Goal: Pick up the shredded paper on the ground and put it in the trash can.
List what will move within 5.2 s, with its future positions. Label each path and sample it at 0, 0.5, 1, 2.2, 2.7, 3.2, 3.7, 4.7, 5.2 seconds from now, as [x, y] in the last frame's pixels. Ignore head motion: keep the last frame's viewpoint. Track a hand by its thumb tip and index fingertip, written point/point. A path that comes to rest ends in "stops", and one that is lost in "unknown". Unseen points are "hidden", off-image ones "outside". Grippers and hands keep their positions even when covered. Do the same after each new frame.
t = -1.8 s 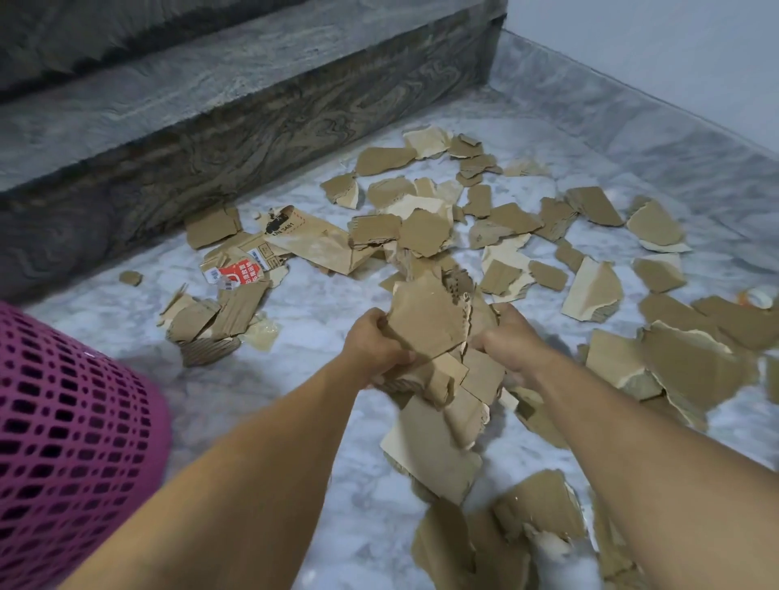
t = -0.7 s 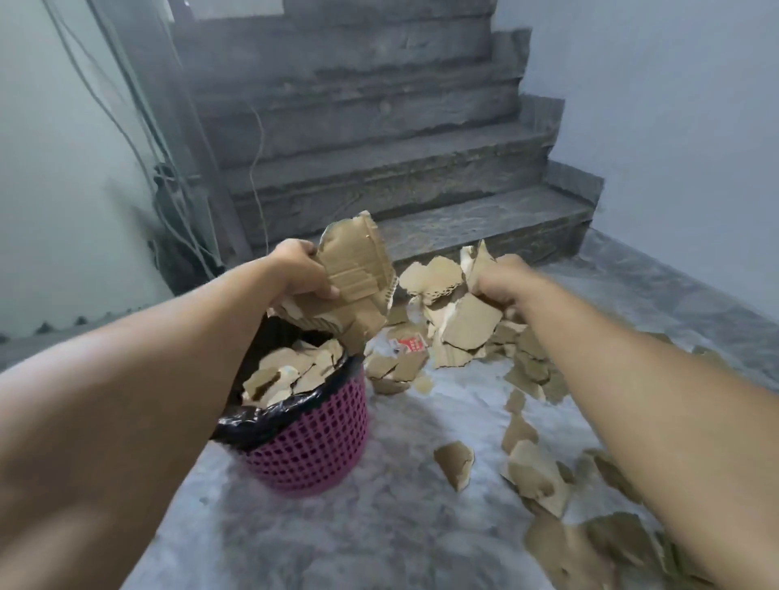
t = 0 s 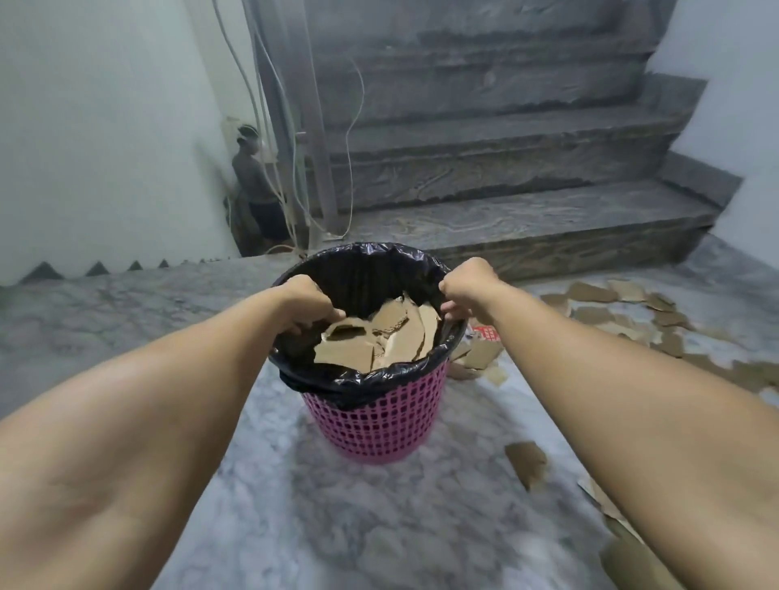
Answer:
cardboard scraps with pale square piece: [624, 499] [624, 499] [624, 499] [644, 544] [650, 526] [676, 527] [615, 488] outside outside
left hand: [347, 316]/[328, 312] [471, 311]/[455, 307] [620, 490]/[596, 466] outside/[681, 568] outside/[709, 568] outside/[719, 529] [649, 494]/[599, 437] outside/[742, 567] outside
right hand: [444, 291]/[443, 289] [573, 332]/[575, 339] outside outside outside outside outside outside outside

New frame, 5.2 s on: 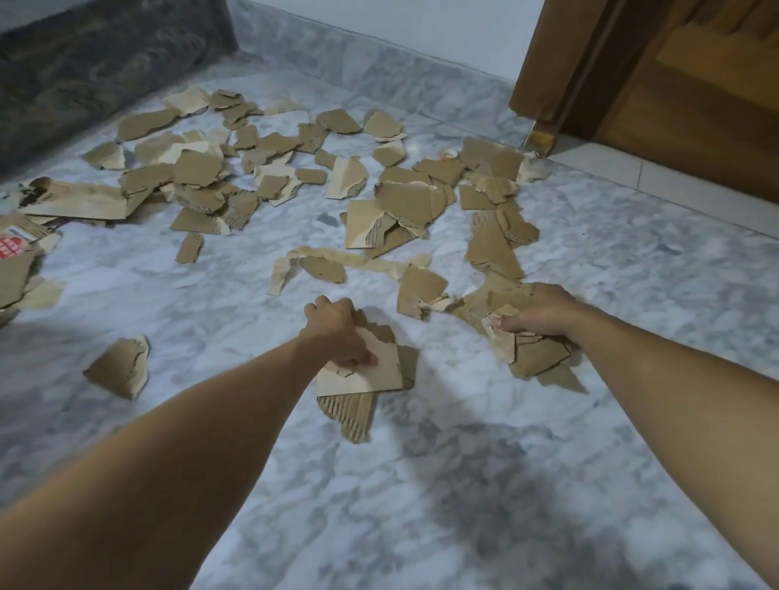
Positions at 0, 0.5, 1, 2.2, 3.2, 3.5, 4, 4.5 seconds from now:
cardboard scraps with pale square piece: [362, 371] [327, 342] [56, 209] outside hidden hidden hidden hidden
bunch of torn cardboard pieces: [521, 328] [453, 295] [232, 129] outside hidden hidden hidden hidden
cardboard scraps with triangular piece: [119, 367] [119, 367] [119, 367] [119, 367] [119, 367] [119, 367] [174, 391] [183, 389]
left hand: [377, 359]/[351, 319] [338, 332]/[323, 308] [59, 172]/[40, 138] outside [138, 344]/[119, 327] [166, 351]/[127, 322] [182, 376]/[153, 352] [192, 356]/[156, 364]
right hand: [482, 323]/[514, 300] [437, 308]/[454, 284] [196, 138]/[245, 110] outside [321, 261]/[328, 252] [385, 314]/[396, 303] [514, 379]/[519, 346] [497, 365]/[518, 356]

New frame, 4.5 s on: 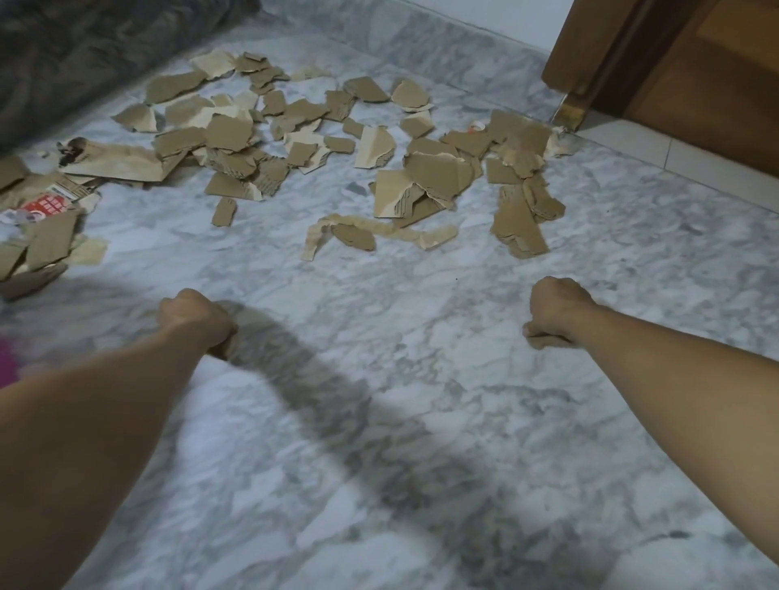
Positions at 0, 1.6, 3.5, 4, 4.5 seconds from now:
cardboard scraps with triangular piece: [224, 344] [368, 247] [376, 225] [331, 207] outside
bunch of corrugated cardboard scraps: [545, 338] [518, 224] [429, 188] [398, 159] outside
left hand: [233, 314]/[200, 320] [359, 219]/[340, 216] [376, 202]/[370, 184] [327, 179]/[319, 164] outside
right hand: [521, 333]/[541, 324] [497, 209]/[502, 196] [413, 167]/[424, 172] [392, 146]/[400, 137] outside

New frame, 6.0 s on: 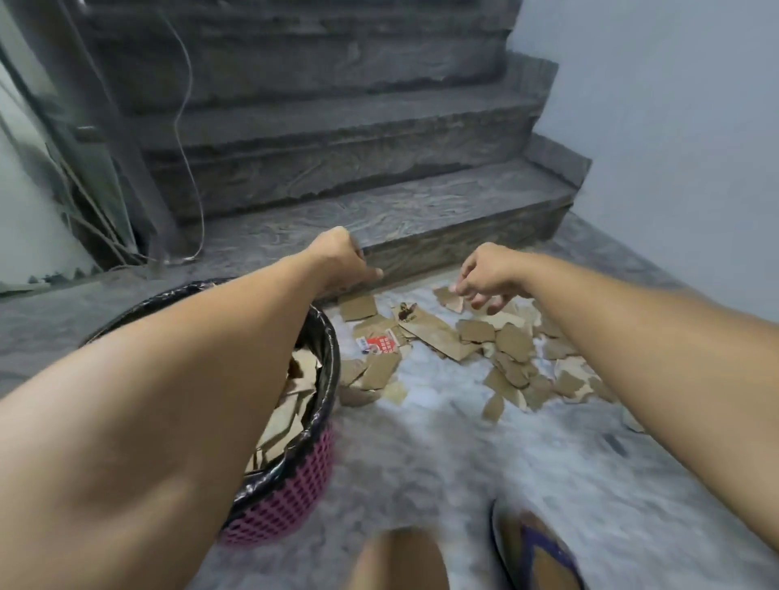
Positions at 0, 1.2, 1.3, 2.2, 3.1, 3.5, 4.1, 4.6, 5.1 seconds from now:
pink trash can with black liner: [280, 438] [280, 438] [280, 438] [280, 438] [280, 438] [280, 438] [280, 438] [240, 410] [146, 400]
cardboard scraps with printed labels: [408, 335] [413, 337] [419, 335] [432, 330] [378, 246] [227, 260] [98, 379] stops
cardboard scraps with rounded piece: [512, 344] [495, 347] [490, 346] [486, 350] [482, 260] [351, 246] [249, 390] stops
left hand: [383, 273]/[363, 275] [423, 324]/[372, 333] [426, 330]/[375, 327] [440, 322]/[419, 326] [389, 237]/[356, 228] [186, 251]/[161, 256] [162, 382]/[140, 367] [31, 408]/[34, 396] outside
right hand: [454, 291]/[461, 298] [490, 342]/[522, 339] [481, 342]/[502, 344] [473, 346]/[486, 334] [460, 255]/[471, 240] [328, 233]/[351, 217] [278, 301]/[280, 298] [312, 327]/[308, 327] [203, 334]/[209, 337]

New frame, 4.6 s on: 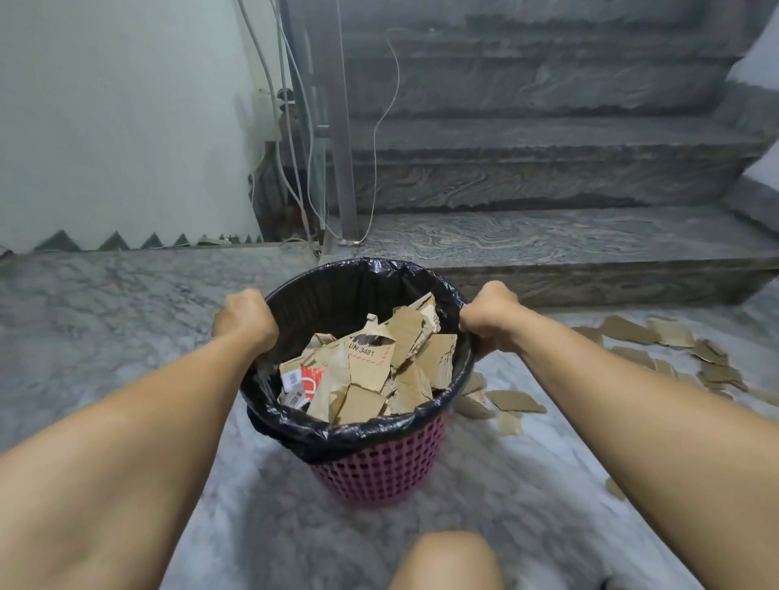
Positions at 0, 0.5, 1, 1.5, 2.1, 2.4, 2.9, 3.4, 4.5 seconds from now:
pink trash can with black liner: [363, 383] [298, 349] [304, 340] [289, 339] stops
bunch of small cardboard scraps: [472, 397] [472, 397] [472, 397] [472, 397] [472, 397] [475, 397] [459, 366] [444, 343] [446, 265]
cardboard scraps with clear tape: [514, 406] [514, 406] [514, 406] [514, 406] [514, 406] [505, 406] [499, 385] [479, 323] [496, 259]
left hand: [255, 327]/[256, 319] [204, 333]/[189, 332] [262, 321]/[215, 299] [411, 284]/[396, 283] [473, 386]/[461, 354] [489, 411]/[478, 369] [453, 361]/[454, 348] [439, 329]/[430, 328] [444, 264]/[439, 255]
right hand: [471, 325]/[468, 325] [378, 305]/[380, 310] [372, 302]/[382, 304] [454, 294]/[466, 303] [523, 397]/[524, 380] [509, 417]/[508, 387] [505, 388]/[501, 379] [484, 321]/[497, 318] [489, 262]/[508, 245]

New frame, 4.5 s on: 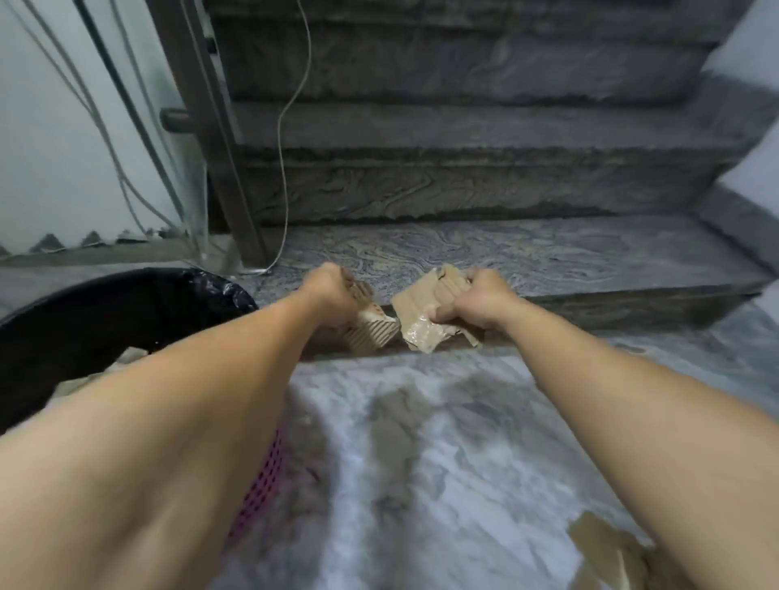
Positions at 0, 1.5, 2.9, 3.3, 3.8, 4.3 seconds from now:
pink trash can with black liner: [134, 347] [293, 436] [509, 420] [509, 420] hidden hidden
cardboard scraps with clear tape: [432, 310] [343, 379] [343, 379] hidden hidden hidden
left hand: [360, 319]/[355, 304] [181, 422]/[162, 413] outside outside outside outside
right hand: [420, 320]/[448, 288] [410, 396]/[408, 380] outside outside outside outside

